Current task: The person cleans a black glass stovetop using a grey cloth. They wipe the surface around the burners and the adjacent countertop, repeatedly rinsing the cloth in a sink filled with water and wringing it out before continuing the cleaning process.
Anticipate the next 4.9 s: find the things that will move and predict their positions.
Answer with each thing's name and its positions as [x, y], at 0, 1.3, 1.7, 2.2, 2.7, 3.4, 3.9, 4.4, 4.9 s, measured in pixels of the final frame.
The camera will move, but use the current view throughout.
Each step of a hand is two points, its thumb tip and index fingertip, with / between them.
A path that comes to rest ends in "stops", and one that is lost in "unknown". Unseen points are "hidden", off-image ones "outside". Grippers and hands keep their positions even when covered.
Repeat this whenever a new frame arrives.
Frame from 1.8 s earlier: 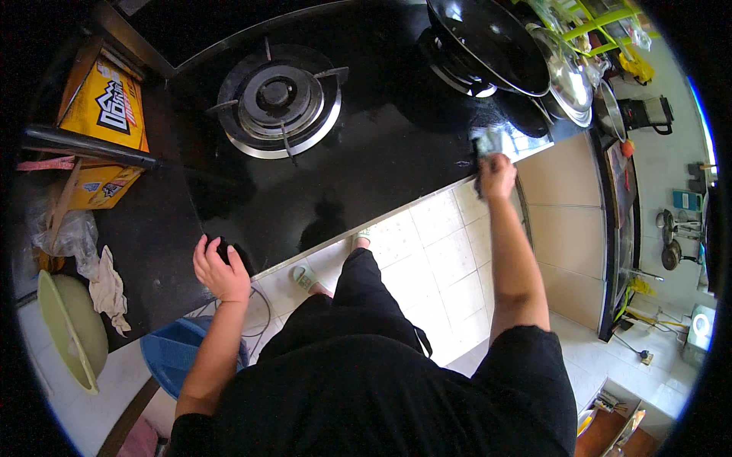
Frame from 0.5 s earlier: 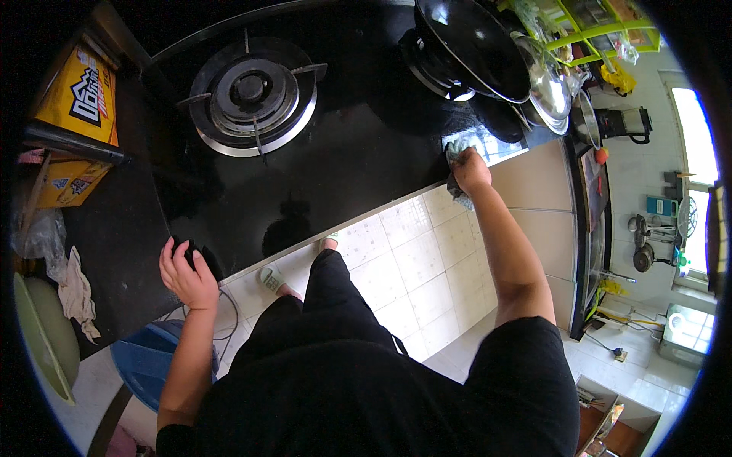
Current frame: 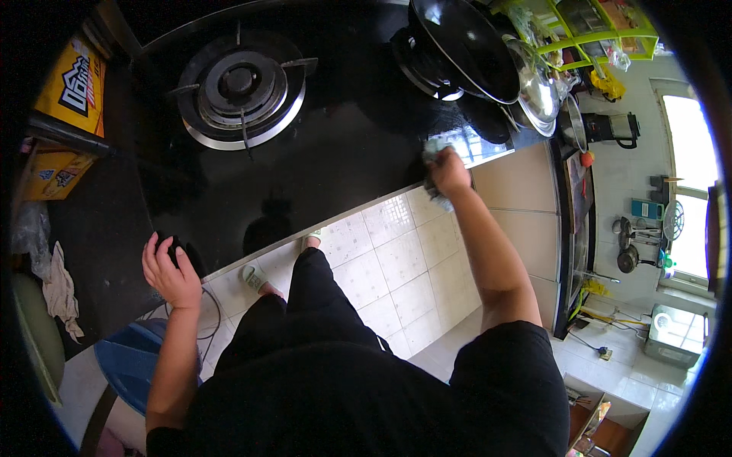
grey and light blue cloth: [433, 166] [404, 172] [393, 183] [401, 120] [365, 168] [386, 133] [366, 165] [373, 161] [387, 146]
right hand: [429, 164]/[440, 159] [394, 190]/[400, 178] [393, 191]/[398, 183] [398, 131]/[401, 114] [385, 175]/[382, 153] [378, 132]/[380, 128] [368, 156]/[368, 153] [368, 153]/[369, 148] [384, 135]/[386, 135]

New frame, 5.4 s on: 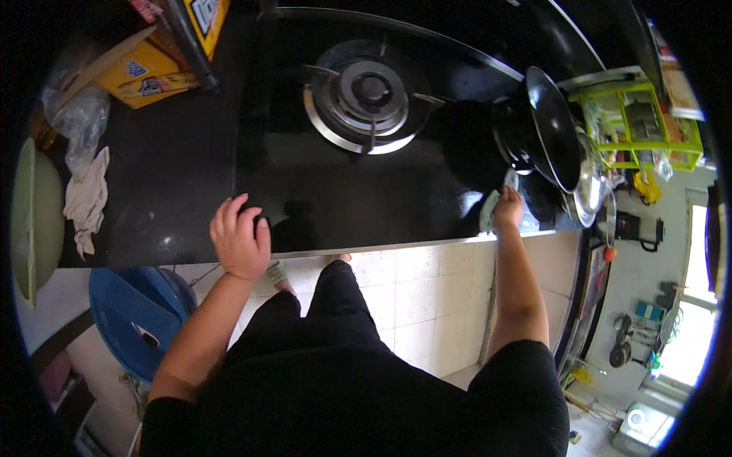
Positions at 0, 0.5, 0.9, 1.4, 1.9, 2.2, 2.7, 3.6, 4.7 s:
grey and light blue cloth: [494, 203] [280, 141] [250, 109] [127, 232] [445, 192] [522, 233] [544, 351] [572, 345] [565, 320]
left hand: [260, 223]/[255, 210] [256, 241]/[252, 228] [226, 333]/[224, 327] [223, 330]/[224, 325] [284, 298]/[287, 295] [349, 304]/[352, 303] [509, 311]/[506, 310] [582, 333]/[581, 332] [568, 318]/[563, 322]
right hand: [495, 185]/[499, 181] [275, 182]/[281, 146] [242, 129]/[242, 104] [149, 249]/[142, 242] [443, 214]/[439, 198] [521, 240]/[522, 230] [550, 355]/[555, 341] [566, 362]/[564, 355] [565, 323]/[565, 321]

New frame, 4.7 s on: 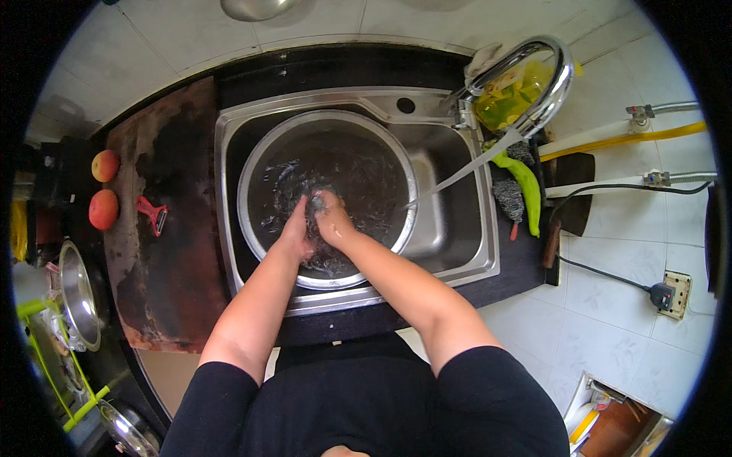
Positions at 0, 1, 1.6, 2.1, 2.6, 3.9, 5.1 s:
grey and light blue cloth: [316, 211] [313, 225] [344, 204] [326, 213] [316, 210] [342, 212] [353, 225]
left hand: [309, 196]/[326, 201] [306, 193]/[325, 201] [326, 214]/[316, 177] [315, 208]/[306, 199] [303, 198]/[316, 203] [309, 197]/[326, 189] [360, 246]/[364, 203]
right hand: [322, 211]/[323, 196] [317, 211]/[321, 201] [458, 130]/[455, 122] [340, 223]/[347, 205] [285, 237]/[290, 231] [364, 193]/[341, 194] [343, 249]/[345, 243]

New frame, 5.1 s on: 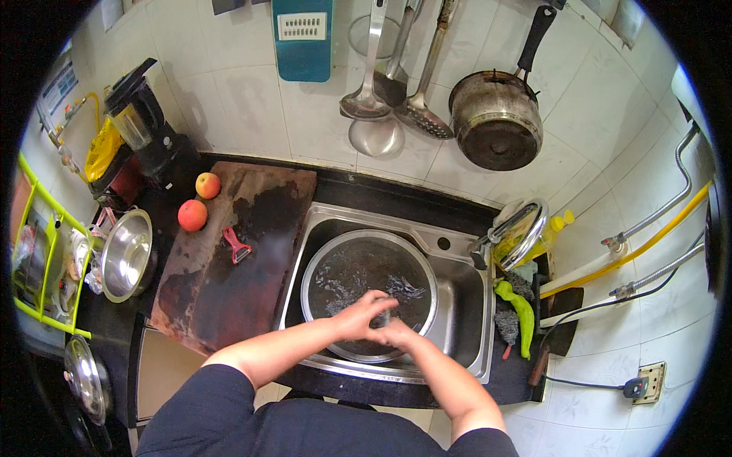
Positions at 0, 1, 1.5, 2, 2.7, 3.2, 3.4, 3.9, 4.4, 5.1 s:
grey and light blue cloth: [381, 319] [380, 315] [298, 337] [182, 432] outside outside outside outside outside [115, 456]
left hand: [382, 334]/[394, 304] [373, 326]/[371, 321] [314, 348]/[303, 329] outside/[185, 444] outside outside outside unknown
right hand: [367, 335]/[369, 332] [386, 315]/[388, 309] [312, 363]/[310, 323] [184, 415]/[179, 402] outside outside outside outside outside outside/[109, 450]

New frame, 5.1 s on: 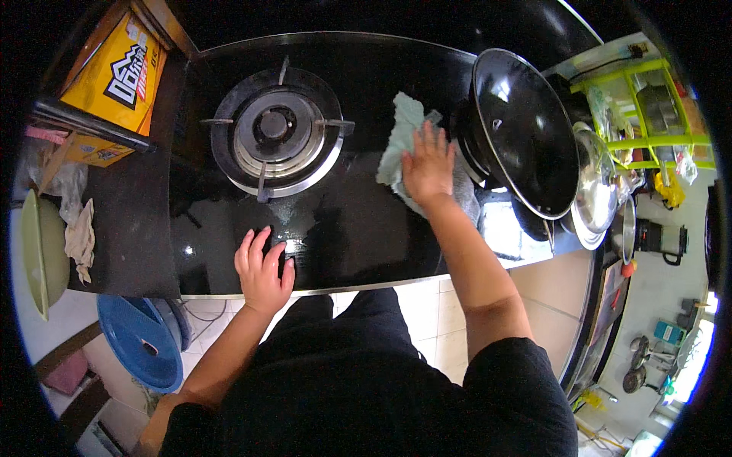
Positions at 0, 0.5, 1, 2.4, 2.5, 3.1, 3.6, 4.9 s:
grey and light blue cloth: [416, 158] [391, 202] [376, 196] [218, 97] [230, 84] [381, 102] [373, 102] [361, 104]
left hand: [287, 263]/[281, 246] [286, 261]/[280, 246] [284, 260]/[278, 243] [219, 76]/[217, 72] [225, 69]/[224, 68] [378, 102]/[381, 94] [361, 93]/[369, 81] [353, 83]/[357, 74]
right hand: [405, 161]/[413, 137] [381, 210]/[382, 181] [341, 197]/[359, 162] [387, 248]/[391, 230] [387, 249]/[391, 231] [381, 248]/[386, 231] [380, 247]/[385, 230] [383, 242]/[386, 229]

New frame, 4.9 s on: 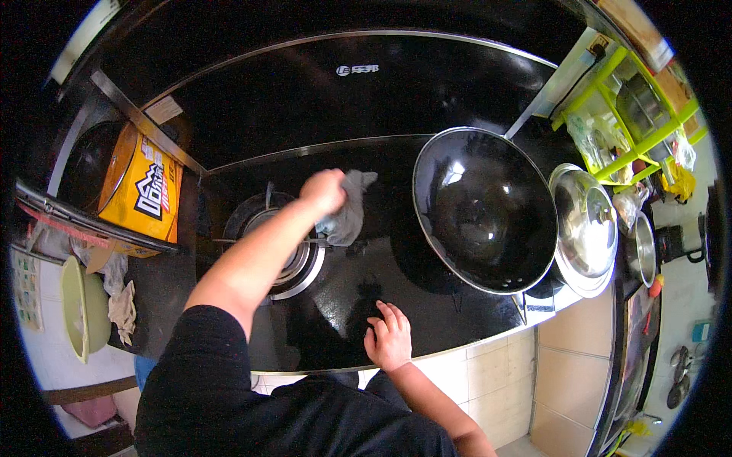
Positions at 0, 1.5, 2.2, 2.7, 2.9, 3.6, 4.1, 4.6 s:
grey and light blue cloth: [347, 208] [373, 192] [398, 302] [373, 336] [370, 296] [374, 264] [385, 273] [381, 302]
black wok: [485, 210] [485, 210] [485, 210] [485, 210] [485, 210] [485, 210] [489, 214] [335, 204]
left hand: [336, 190]/[339, 180] [377, 191]/[379, 185] [405, 318]/[410, 309] [377, 314]/[382, 304] [374, 315]/[381, 300] [380, 262]/[382, 248] [394, 276]/[393, 264] [390, 295]/[391, 277]
right hand: [372, 329]/[373, 319] [374, 328]/[373, 320] [406, 360]/[404, 355] [418, 363]/[420, 353] [413, 359]/[415, 349] [534, 308]/[501, 304] [522, 301]/[517, 302] [422, 322]/[412, 320]

